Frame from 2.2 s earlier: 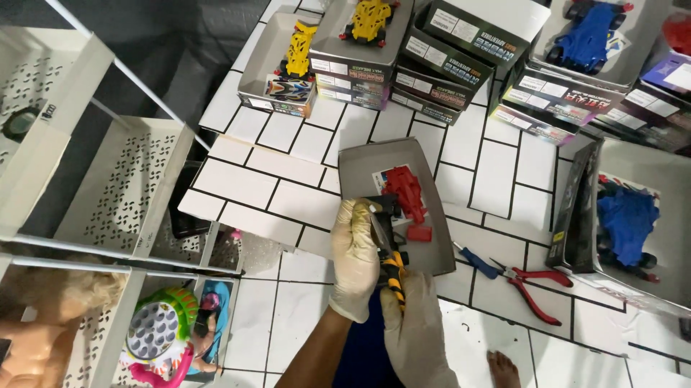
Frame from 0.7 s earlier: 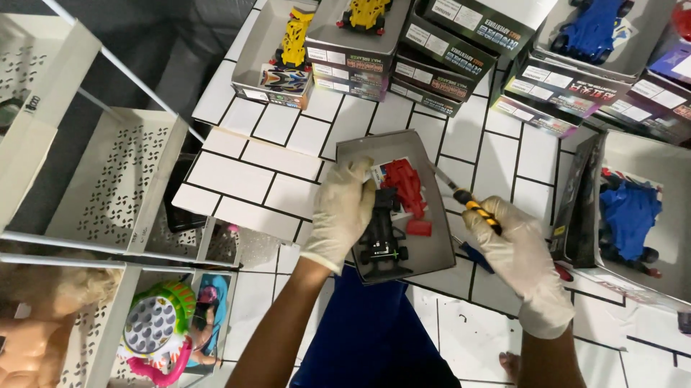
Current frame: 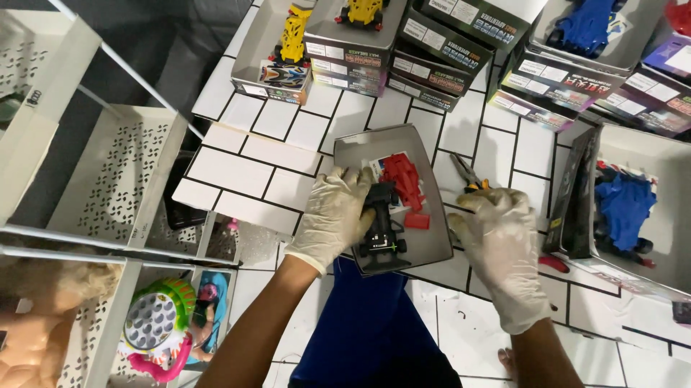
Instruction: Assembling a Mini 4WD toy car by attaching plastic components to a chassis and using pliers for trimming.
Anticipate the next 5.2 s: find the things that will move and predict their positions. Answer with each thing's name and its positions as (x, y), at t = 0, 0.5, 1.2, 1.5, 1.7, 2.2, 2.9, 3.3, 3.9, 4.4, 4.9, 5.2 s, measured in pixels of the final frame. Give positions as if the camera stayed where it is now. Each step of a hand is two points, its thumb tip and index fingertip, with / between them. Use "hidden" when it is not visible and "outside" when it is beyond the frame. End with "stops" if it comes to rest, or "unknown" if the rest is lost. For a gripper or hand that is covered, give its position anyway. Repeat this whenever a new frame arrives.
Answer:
black toy car chassis: (380, 228) (377, 223) (385, 192) (369, 198) (370, 198) (361, 202) (342, 198) (365, 188) (380, 186) (376, 191) (379, 195) (400, 188)
black wheel with metal axle: (363, 250) (361, 249) (366, 226) hidden hidden hidden hidden hidden (359, 230) (356, 222) (360, 230) (349, 241)
small black wheel: (402, 246) (400, 244) (411, 218) (405, 225) (408, 223) (403, 226) hidden hidden hidden hidden hidden hidden
small green gear: hidden hidden (402, 222) (393, 231) (397, 228) (392, 235) (372, 229) hidden hidden hidden hidden hidden
left hand: (371, 211)/(367, 175) (367, 204)/(368, 176) (366, 199)/(339, 156) (394, 218)/(379, 189) (396, 223)/(381, 196) (386, 239)/(378, 210) (360, 229)/(355, 218) (389, 226)/(381, 204) (381, 226)/(375, 208) (361, 213)/(366, 192) (368, 230)/(370, 198) (343, 231)/(354, 207)
right hand: (453, 216)/(463, 202) (402, 255)/(411, 236) (407, 227)/(415, 216) (400, 237)/(402, 215) (403, 233)/(407, 209) (395, 232)/(399, 207) (426, 204)/(416, 195) (395, 215)/(386, 212) (406, 211)/(400, 215) (398, 222)/(395, 223) (404, 221)/(396, 218) (416, 212)/(410, 207)

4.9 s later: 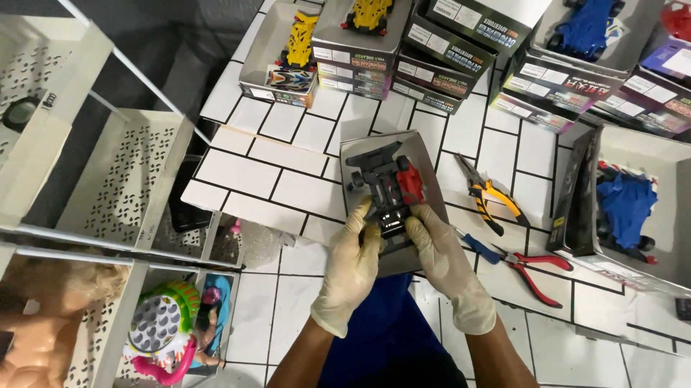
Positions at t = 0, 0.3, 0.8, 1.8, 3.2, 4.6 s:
black toy car chassis: (384, 194) (405, 187) (378, 210) stops
black wheel with metal axle: (366, 227) (355, 239) (344, 230) (376, 241) (404, 223) (376, 242)
small black wheel: hidden hidden hidden (405, 233) (437, 219) (433, 208)
left hand: (374, 227)/(376, 196) (349, 229)/(360, 205) (347, 241)/(354, 215) (396, 241)/(393, 232) (425, 223)/(421, 213) (391, 247)/(384, 231)
right hand: (409, 219)/(401, 217) (421, 210)/(414, 206) (389, 237)/(406, 230) (400, 237)/(402, 223) (439, 217)/(432, 205) (395, 242)/(393, 239)

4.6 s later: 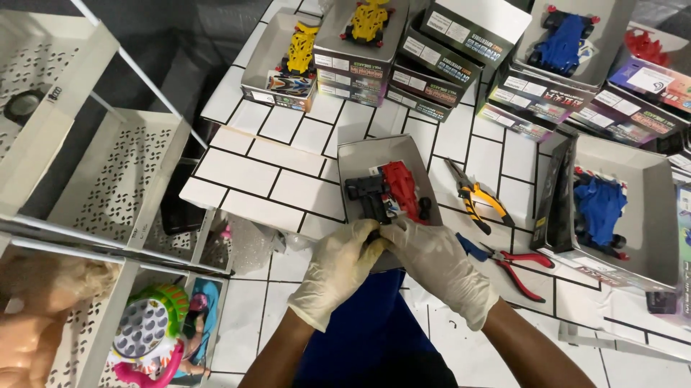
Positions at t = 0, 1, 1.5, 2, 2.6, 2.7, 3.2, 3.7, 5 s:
black toy car chassis: (370, 205) (370, 205) (370, 205) (370, 205) (370, 205) (370, 205) (370, 205) (376, 212) (397, 197)
black wheel with metal axle: (371, 237) (374, 250) (381, 248) (399, 247) (418, 250) (421, 250) (347, 250) hidden (360, 231)
small green gear: hidden (391, 232) (391, 232) (391, 232) (391, 232) (391, 232) (391, 232) (397, 233) (406, 210)
left hand: (386, 242)/(379, 227) (381, 252)/(377, 235) (396, 247)/(394, 244) (414, 238)/(414, 232) (430, 244)/(429, 237) (431, 245)/(432, 237) (364, 239)/(362, 234) (379, 229)/(361, 223) (381, 212)/(375, 216)
right hand: (389, 238)/(387, 235) (405, 253)/(403, 223) (403, 247)/(399, 234) (422, 237)/(421, 225) (440, 242)/(440, 230) (443, 240)/(443, 230) (446, 239)/(431, 230) (418, 241)/(413, 233) (413, 217)/(418, 209)

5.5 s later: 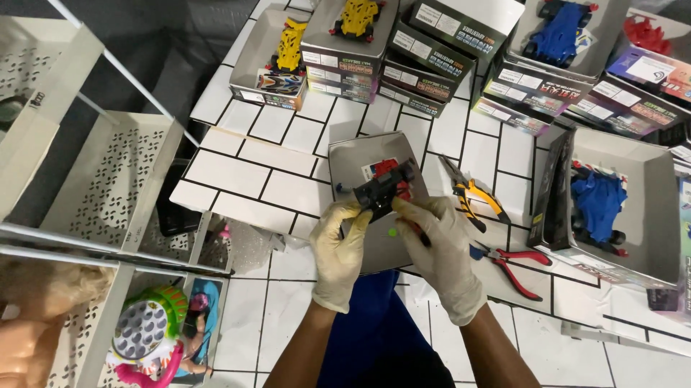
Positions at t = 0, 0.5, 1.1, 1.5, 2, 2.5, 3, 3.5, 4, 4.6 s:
left hand: (371, 211)/(361, 214) (373, 212)/(364, 215) (366, 208)/(360, 211) (375, 211)/(368, 214) (378, 219)/(372, 217) (370, 215)/(366, 216) (376, 219)/(373, 222) (379, 221)/(375, 220) (377, 217)/(372, 216) (371, 215)/(366, 211)
right hand: (398, 220)/(397, 206) (389, 223)/(390, 203) (401, 214)/(399, 210) (390, 214)/(386, 210) (390, 214)/(388, 213) (387, 217)/(385, 208) (388, 221)/(385, 217) (392, 221)/(387, 211) (391, 224)/(389, 213) (386, 223)/(387, 219)

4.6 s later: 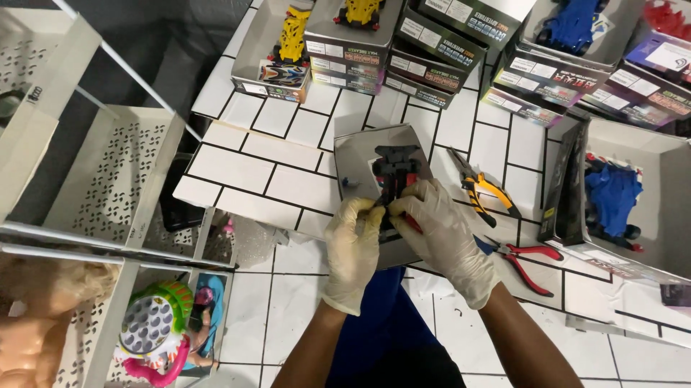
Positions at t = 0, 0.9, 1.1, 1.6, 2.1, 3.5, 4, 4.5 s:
black toy car chassis: (394, 186) (385, 187) (389, 187) (381, 190) (395, 204) (391, 228) (412, 218) (384, 203)
black wheel with metal axle: hidden hidden hidden hidden hidden hidden (366, 211) (343, 233)
left hand: (378, 210)/(374, 206) (369, 213)/(364, 209) (374, 212)/(367, 211) (371, 212)/(368, 210) (384, 228)/(372, 198) (376, 203)/(376, 193) (367, 201)/(370, 196) (334, 216)/(352, 212)
right hand: (394, 218)/(395, 214) (382, 217)/(384, 215) (390, 215)/(390, 214) (412, 221)/(413, 214) (401, 196)/(414, 171) (412, 196)/(398, 197) (400, 193)/(400, 208) (383, 186)/(388, 179)

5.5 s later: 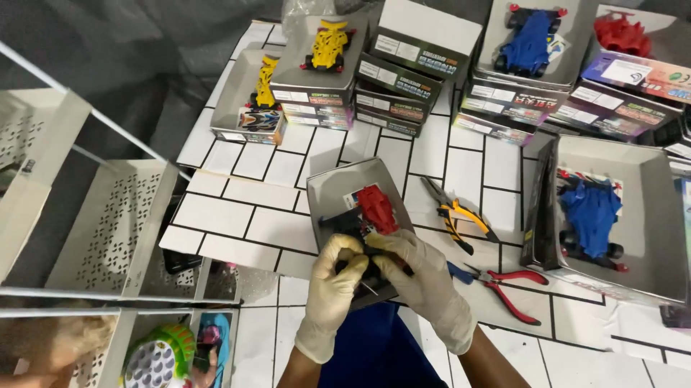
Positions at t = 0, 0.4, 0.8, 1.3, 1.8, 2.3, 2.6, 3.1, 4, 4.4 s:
black wheel with metal axle: (345, 269) (345, 265) (331, 268) (334, 262) (346, 265) (352, 269) (359, 270) (344, 262) (333, 261) (335, 258)
left hand: (364, 259)/(363, 255) (362, 257)/(358, 253) (350, 257)/(348, 252) (355, 250)/(351, 242) (368, 253)/(366, 246) (370, 257)/(365, 251) (373, 259)/(371, 252) (349, 254)/(357, 247) (350, 268)/(342, 250) (352, 263)/(336, 253)
right hand: (378, 257)/(371, 239) (374, 255)/(375, 244) (358, 255)/(357, 242) (353, 242)/(357, 238) (368, 244)/(374, 240) (377, 247)/(375, 237) (387, 249)/(381, 241) (407, 231)/(392, 211) (350, 255)/(345, 245) (341, 249)/(329, 240)

